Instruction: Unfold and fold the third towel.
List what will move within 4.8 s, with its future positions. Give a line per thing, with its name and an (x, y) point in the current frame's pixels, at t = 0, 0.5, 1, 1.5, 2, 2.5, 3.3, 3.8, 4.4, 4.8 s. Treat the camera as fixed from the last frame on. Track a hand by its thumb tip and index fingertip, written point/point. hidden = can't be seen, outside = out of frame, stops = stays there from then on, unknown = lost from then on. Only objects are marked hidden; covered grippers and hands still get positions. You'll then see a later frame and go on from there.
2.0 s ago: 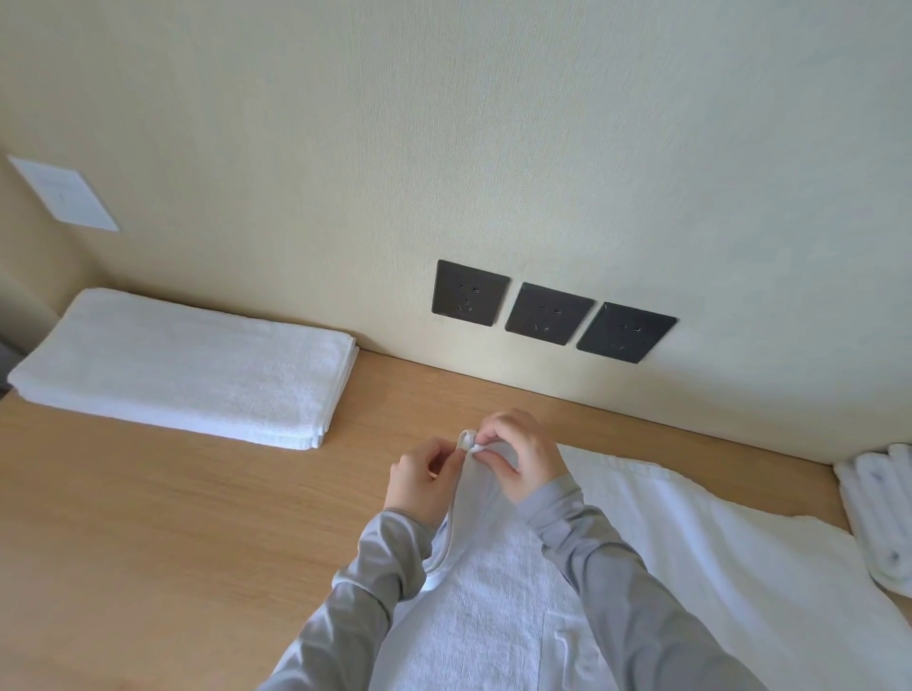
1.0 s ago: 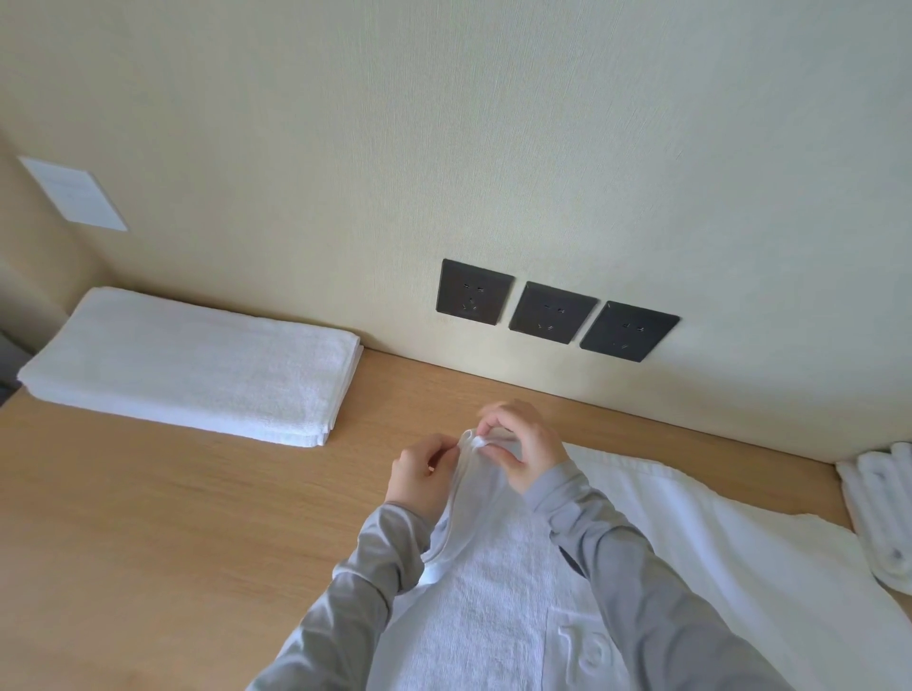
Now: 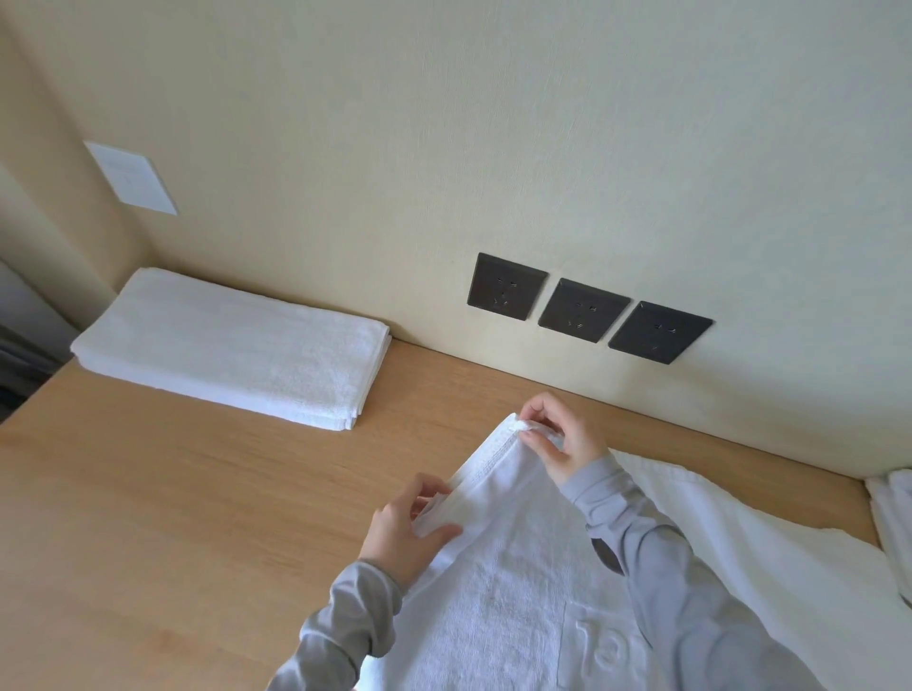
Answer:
white towel with embossed hotel logo: (606, 584) (604, 588) (620, 574) (655, 566) (728, 547) outside hidden hidden hidden (787, 678)
left hand: (459, 527)/(454, 497) (432, 574)/(433, 555) (391, 542)/(372, 551) (438, 538)/(415, 544) (522, 378)/(455, 393) unknown
right hand: (527, 430)/(525, 426) (544, 426)/(543, 423) (602, 372)/(606, 365) (693, 357)/(698, 344) (905, 337)/outside unknown

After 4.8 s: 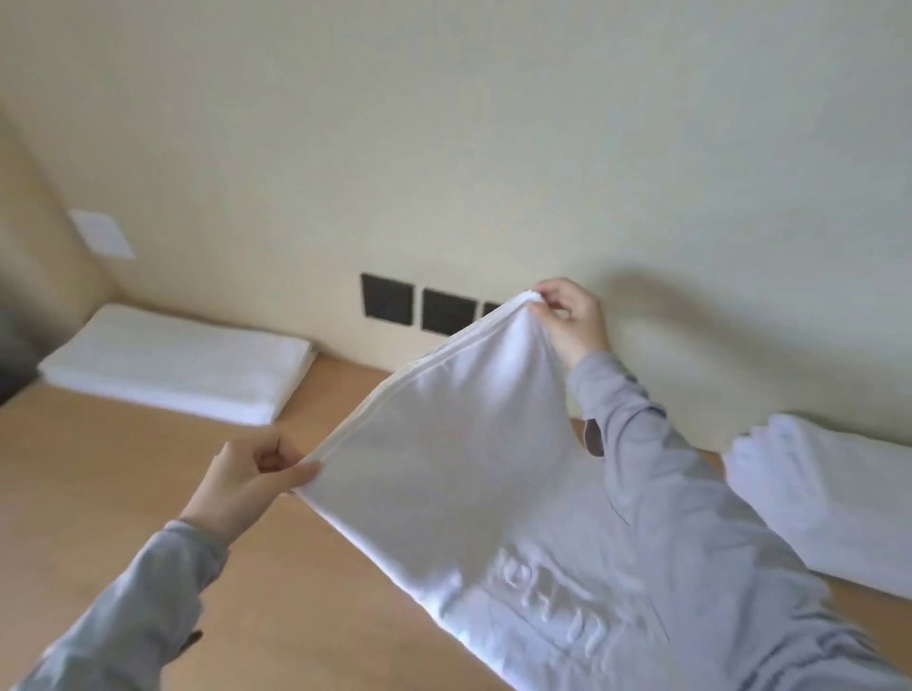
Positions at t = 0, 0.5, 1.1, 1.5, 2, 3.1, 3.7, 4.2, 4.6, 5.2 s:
white towel with embossed hotel logo: (527, 534) (364, 564) (364, 539) (362, 533) (363, 560) (334, 572) (390, 542) (421, 567) (440, 553) (443, 563)
left hand: (322, 471)/(300, 479) (135, 609)/(119, 613) (240, 555)/(213, 541) (243, 556)/(210, 536) (214, 548)/(188, 546) (170, 575)/(160, 562) (231, 558)/(208, 532) (233, 557)/(208, 526) (356, 554)/(327, 523) (363, 555)/(330, 518)
right hand: (534, 311)/(530, 297) (293, 389)/(285, 388) (253, 519)/(228, 500) (292, 447)/(275, 429) (280, 452)/(268, 433) (244, 463)/(222, 464) (287, 493)/(289, 450) (424, 464)/(437, 432) (379, 598)/(370, 563) (464, 556)/(473, 510)

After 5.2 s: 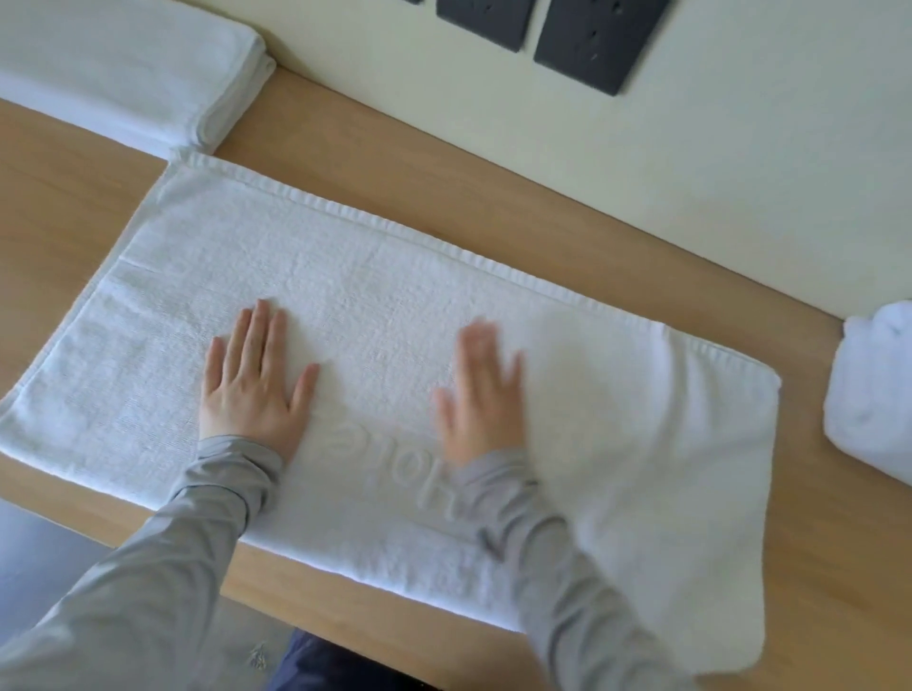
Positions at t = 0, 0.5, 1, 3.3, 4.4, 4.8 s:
white towel with embossed hotel logo: (420, 392) (410, 388) (392, 386) (460, 392) (468, 424) (491, 433)
left hand: (312, 365)/(274, 311) (316, 366)/(276, 311) (465, 433)/(447, 377) (508, 446)/(494, 391) (504, 491)/(466, 444) (632, 631)/(608, 664)
right hand: (449, 389)/(473, 335) (616, 500)/(641, 457) (723, 595)/(735, 594) (622, 443)/(647, 386) (720, 383)/(724, 339) (729, 375)/(732, 349)

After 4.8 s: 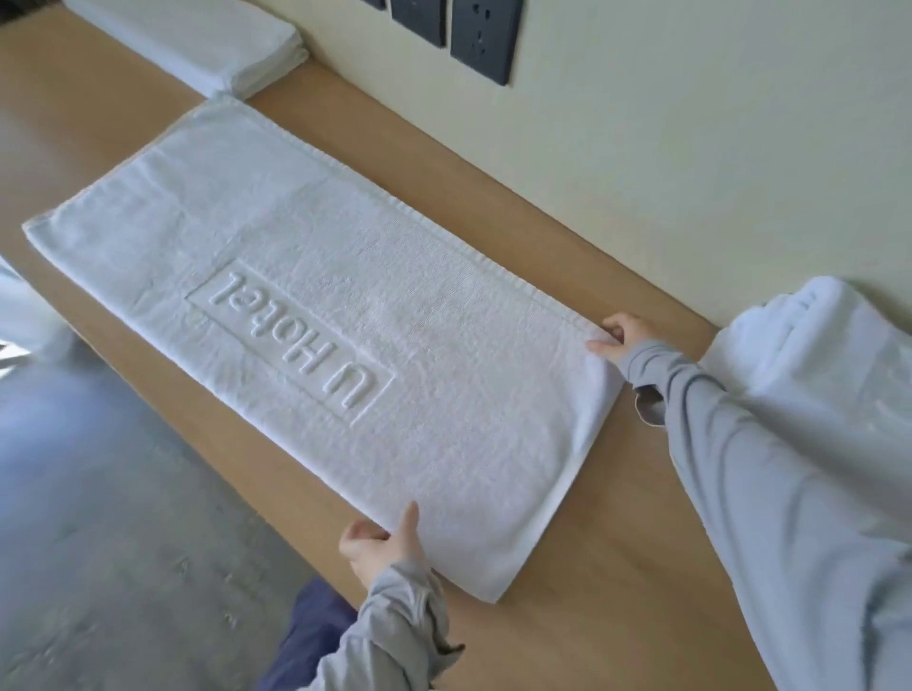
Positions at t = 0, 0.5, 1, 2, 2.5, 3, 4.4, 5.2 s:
white towel with embossed hotel logo: (349, 313) (355, 324) (327, 309) (132, 188) (184, 206) (175, 195) (192, 206) (177, 203)
left hand: (413, 506)/(384, 525) (465, 537)/(427, 555) (418, 522)/(374, 469) outside/(1, 230) (26, 207)/(43, 206) (36, 201)/(40, 178) (80, 193)/(60, 215) (43, 170)/(30, 225)
right hand: (586, 342)/(603, 328) (603, 333)/(608, 317) (582, 234)/(570, 219) (231, 11)/(233, 12) (239, 84)/(250, 84) (223, 92)/(210, 75) (213, 102)/(219, 95) (212, 79)/(228, 83)

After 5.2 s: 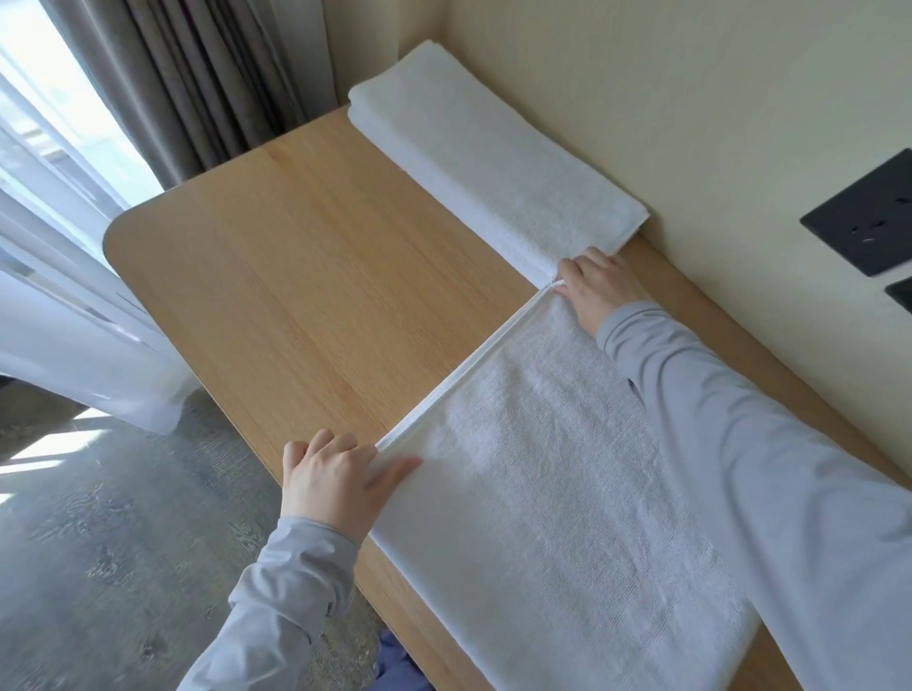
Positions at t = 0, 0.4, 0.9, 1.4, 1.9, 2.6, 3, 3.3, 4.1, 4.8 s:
white towel with embossed hotel logo: (563, 492) (560, 499) (583, 499) (577, 499) (577, 495) (576, 494) (564, 491) (572, 494) (621, 532) (750, 662)
left hand: (421, 451)/(359, 491) (398, 448)/(343, 485) (456, 469)/(422, 430) (455, 467)/(417, 423) (454, 467)/(414, 422) (614, 590)/(543, 530) (615, 610)/(545, 546) (576, 590)/(537, 533) (494, 532)/(469, 542) (700, 534)/(675, 455)
right hand: (561, 277)/(570, 277) (558, 276)/(564, 274) (464, 425)/(448, 391) (566, 353)/(564, 305) (520, 499)/(503, 442) (602, 571)/(586, 505) (724, 497)/(712, 431) (729, 409)/(726, 388) (709, 411)/(743, 392) outside

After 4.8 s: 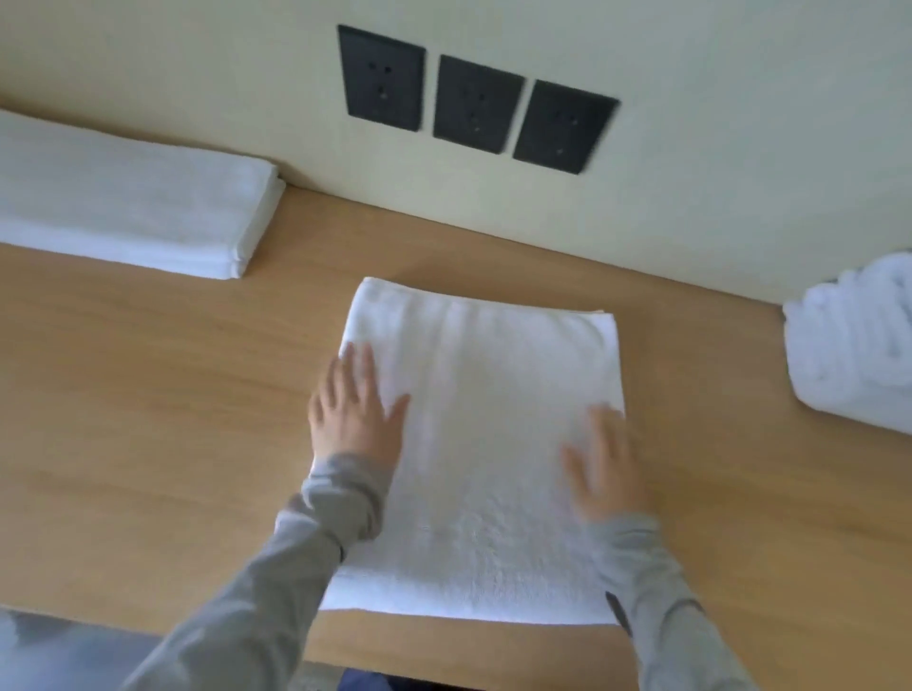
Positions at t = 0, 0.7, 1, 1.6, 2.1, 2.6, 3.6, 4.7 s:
white towel with embossed hotel logo: (484, 449) (488, 448) (488, 449) (507, 423) (491, 346) (481, 353) (490, 339) (492, 345)
left hand: (402, 387)/(358, 342) (427, 560)/(404, 490) (336, 652)/(376, 518) (350, 454)/(360, 403) (373, 246)/(362, 268) (368, 254)/(360, 273) (491, 307)/(474, 260) (426, 308)/(381, 267)
right hand: (566, 445)/(590, 407) (532, 593)/(532, 508) (585, 643)/(544, 539) (618, 500)/(611, 464) (593, 291)/(601, 291) (583, 288)/(613, 315) (509, 322)/(515, 285) (586, 335)/(599, 305)

